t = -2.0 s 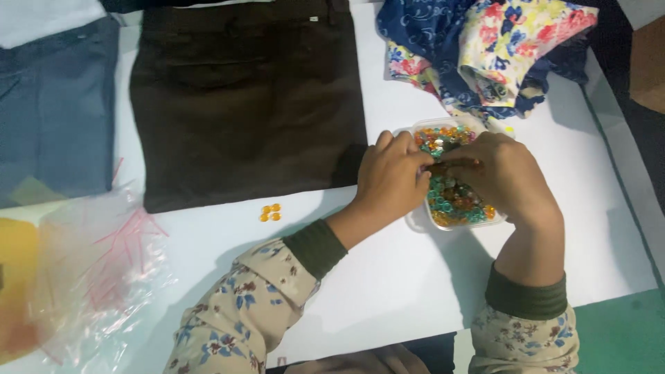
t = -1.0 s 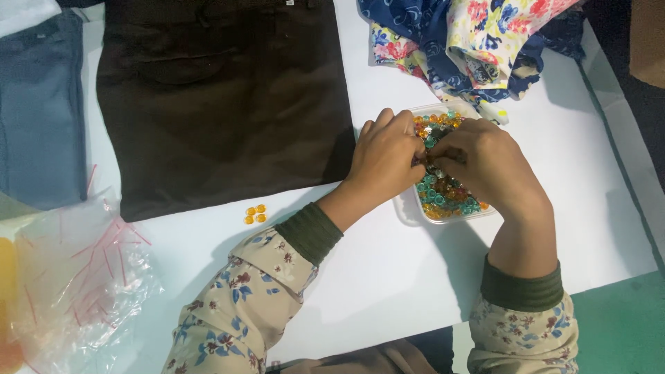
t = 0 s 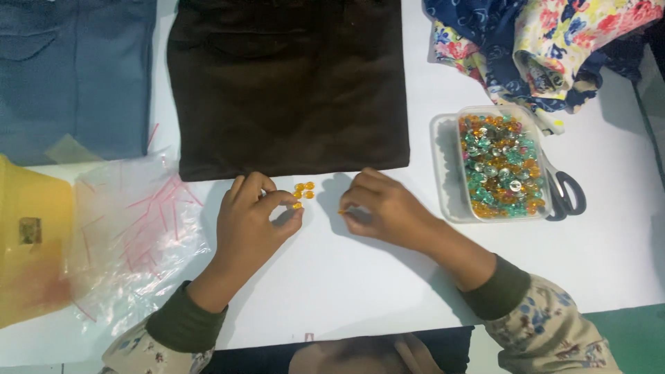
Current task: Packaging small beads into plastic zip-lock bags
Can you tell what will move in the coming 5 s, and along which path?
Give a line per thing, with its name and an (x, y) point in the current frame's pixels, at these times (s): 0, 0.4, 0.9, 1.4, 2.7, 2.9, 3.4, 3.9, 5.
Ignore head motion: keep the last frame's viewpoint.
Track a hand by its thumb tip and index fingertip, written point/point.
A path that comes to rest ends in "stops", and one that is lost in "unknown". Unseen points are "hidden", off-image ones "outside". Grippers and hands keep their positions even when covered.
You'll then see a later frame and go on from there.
round amber bead: (342, 212) (332, 208) (320, 202) (308, 197) stops
round amber bead: hidden hidden hidden hidden hidden (449, 144) (295, 218) (298, 213) (297, 207)
round amber bead: hidden hidden hidden hidden hidden (487, 107) (390, 163) (305, 212) (305, 207)
left hand: (296, 210)/(288, 205) (288, 209)/(283, 203) (299, 216)/(291, 205) (425, 202)/(427, 196) (495, 135)/(493, 133) (444, 148)/(445, 139) (290, 224)/(287, 216) (290, 221)/(283, 213) (81, 288)/(51, 276)
right hand: (341, 215)/(343, 209) (310, 198)/(315, 203) (316, 198)/(323, 203) (478, 121)/(475, 120) (519, 122)/(513, 122) (487, 112)/(494, 100) (321, 212)/(315, 209) (305, 217)/(298, 210) (122, 266)/(99, 261)

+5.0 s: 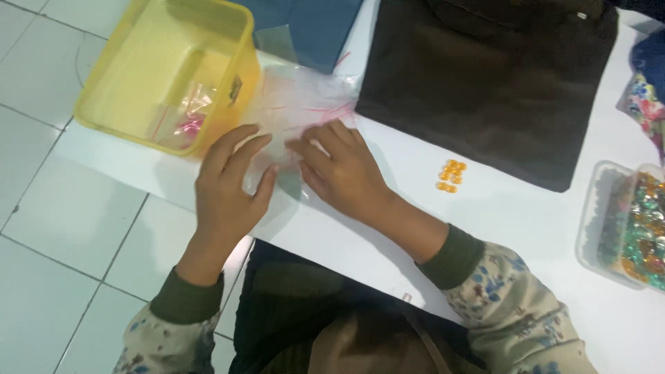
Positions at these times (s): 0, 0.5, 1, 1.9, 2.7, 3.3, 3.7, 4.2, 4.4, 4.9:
small clear zip-lock bag: hidden (296, 173) (300, 171) (454, 145) (452, 150) (454, 152) (445, 150) (439, 143) (440, 149) (440, 152)
left hand: (271, 160)/(268, 137) (286, 157)/(286, 146) (290, 146)/(287, 148) (466, 134)/(452, 127) (457, 161)/(461, 132) (455, 174)/(479, 136) (454, 173)/(474, 138) (448, 164)/(466, 129) (449, 178)/(465, 137) (448, 181)/(465, 142)
right hand: (302, 160)/(294, 145) (302, 150)/(293, 141) (296, 142)/(292, 141) (485, 132)/(493, 127) (466, 159)/(462, 148) (470, 158)/(468, 152) (459, 170)/(455, 158) (496, 155)/(501, 144) (469, 188)/(469, 182) (461, 192)/(463, 190)

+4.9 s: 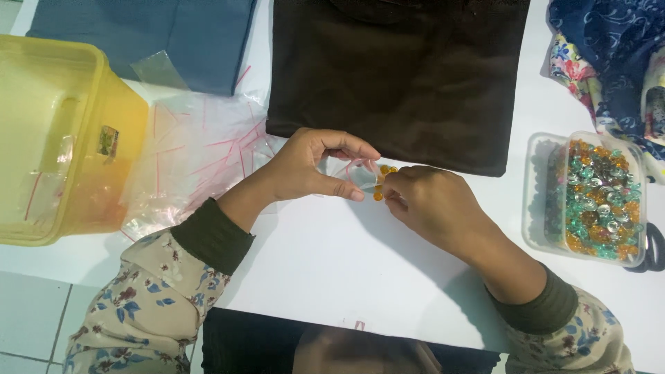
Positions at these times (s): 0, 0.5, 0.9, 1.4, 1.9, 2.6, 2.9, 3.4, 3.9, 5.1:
small clear zip-lock bag: (351, 173) (361, 180) (362, 180) (354, 167) (357, 168) (356, 166) (356, 166) (365, 176) (359, 163) (370, 180)
left hand: (365, 205)/(377, 157) (371, 212)/(383, 158) (375, 210)/(387, 159) (373, 189)/(377, 140) (377, 192)/(381, 140) (375, 186)/(377, 138) (375, 186)/(377, 139) (377, 196)/(385, 150) (371, 181)/(376, 137) (390, 210)/(394, 155)
right hand: (395, 202)/(395, 199) (398, 202)/(395, 197) (396, 180)/(398, 170) (383, 200)/(381, 193) (396, 180)/(399, 174) (400, 184)/(395, 181) (397, 194)/(395, 188) (397, 185)/(401, 180) (395, 169)/(400, 158) (387, 177)/(383, 167)

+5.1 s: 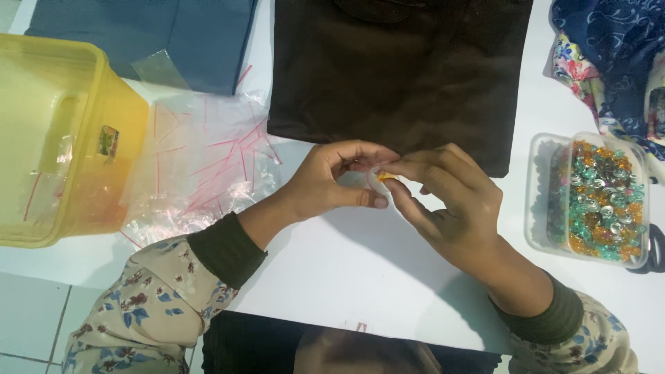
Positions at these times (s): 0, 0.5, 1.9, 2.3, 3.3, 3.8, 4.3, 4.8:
small clear zip-lock bag: (372, 181) (359, 164) (359, 162) (360, 162) (363, 165) (360, 161) (374, 181) (363, 168)
left hand: (392, 211)/(396, 156) (380, 181)/(379, 131) (380, 176)/(377, 128) (382, 177)/(378, 130) (385, 182)/(381, 135) (379, 175)/(374, 129) (391, 210)/(392, 157) (379, 169)/(380, 128)
right hand: (389, 178)/(385, 169) (387, 178)/(383, 176) (393, 180)/(392, 174) (390, 180)/(391, 177) (399, 164)/(400, 159) (402, 170)/(404, 163) (387, 173)/(392, 159) (393, 161)/(393, 154)

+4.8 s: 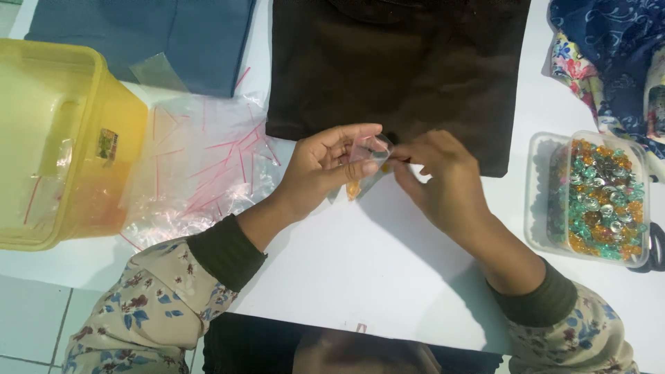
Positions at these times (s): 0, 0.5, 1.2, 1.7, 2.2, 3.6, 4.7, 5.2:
small clear zip-lock bag: (363, 166) (360, 159) (373, 183) (363, 182) (363, 177) (77, 154) (103, 175) (60, 186)
left hand: (379, 167)/(379, 126) (377, 160)/(375, 120) (388, 182)/(396, 145) (377, 159)/(402, 151) (360, 168)/(372, 156) outside (55, 217)/(61, 204) (13, 181)/(1, 148)
right hand: (393, 159)/(393, 153) (386, 176)/(384, 172) (395, 166)/(390, 153) (385, 171)/(380, 158) (371, 169)/(378, 151) (53, 119)/(53, 144) (70, 173)/(81, 164) (49, 105)/(40, 106)

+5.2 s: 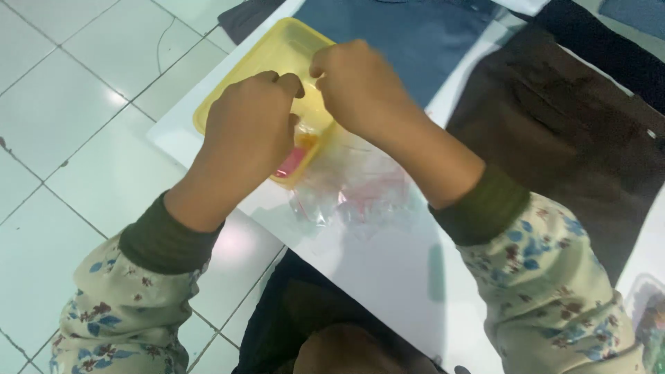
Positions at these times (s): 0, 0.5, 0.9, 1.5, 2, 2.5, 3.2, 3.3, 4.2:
round amber bead: hidden hidden hidden hidden hidden hidden (599, 288) (547, 271) (503, 240)
round amber bead: hidden hidden hidden hidden hidden hidden (610, 312) (560, 295) (510, 244)
left hand: (287, 120)/(291, 96) (549, 235)/(564, 240) outside outside outside outside (607, 293)/(621, 293) (556, 274)/(565, 271) (504, 243)/(514, 240)
right hand: (331, 82)/(316, 77) (613, 259)/(590, 247) outside outside outside outside (638, 327)/(641, 319) (589, 306)/(587, 298) (526, 250)/(531, 243)

